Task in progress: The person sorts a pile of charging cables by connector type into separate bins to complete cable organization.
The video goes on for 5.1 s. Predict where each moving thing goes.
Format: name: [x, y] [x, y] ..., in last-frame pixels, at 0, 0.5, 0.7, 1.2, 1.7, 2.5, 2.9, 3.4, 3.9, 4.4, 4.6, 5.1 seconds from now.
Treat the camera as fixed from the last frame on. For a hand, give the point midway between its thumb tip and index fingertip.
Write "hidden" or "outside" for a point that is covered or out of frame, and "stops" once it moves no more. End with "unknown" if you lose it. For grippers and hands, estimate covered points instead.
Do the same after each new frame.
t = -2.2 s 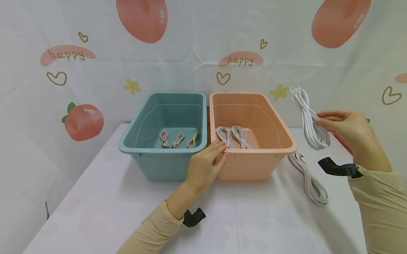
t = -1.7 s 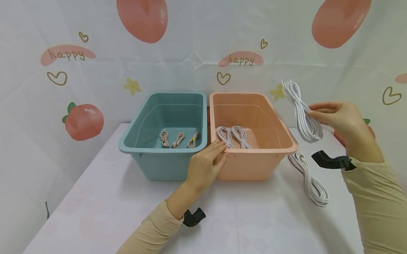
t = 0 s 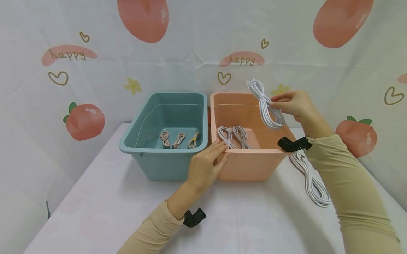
coiled white cable: [265, 104] [261, 105] [260, 107] [259, 111] [254, 139] stops
right hand: [268, 101] [263, 101] [261, 102] [261, 108] [264, 110] [271, 105] [286, 110] [300, 129] [305, 149] [306, 163] [310, 166] [312, 172]

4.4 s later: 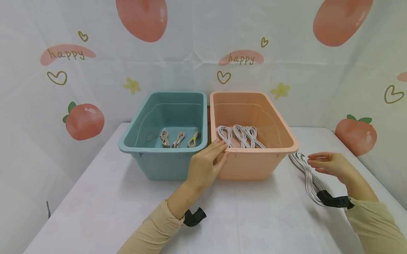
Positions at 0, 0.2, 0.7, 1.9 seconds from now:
right hand: [306, 162] [310, 165] [312, 170] [314, 177]

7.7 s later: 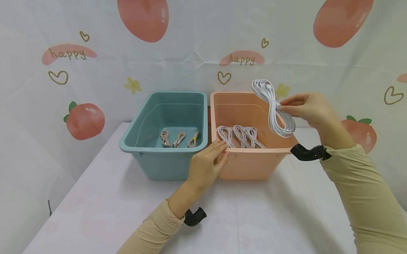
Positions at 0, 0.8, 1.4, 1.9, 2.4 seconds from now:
coiled white cable: [273, 108] [250, 108] [242, 108] [240, 108] [234, 136]
right hand: [277, 106] [253, 105] [245, 105] [242, 105] [240, 108]

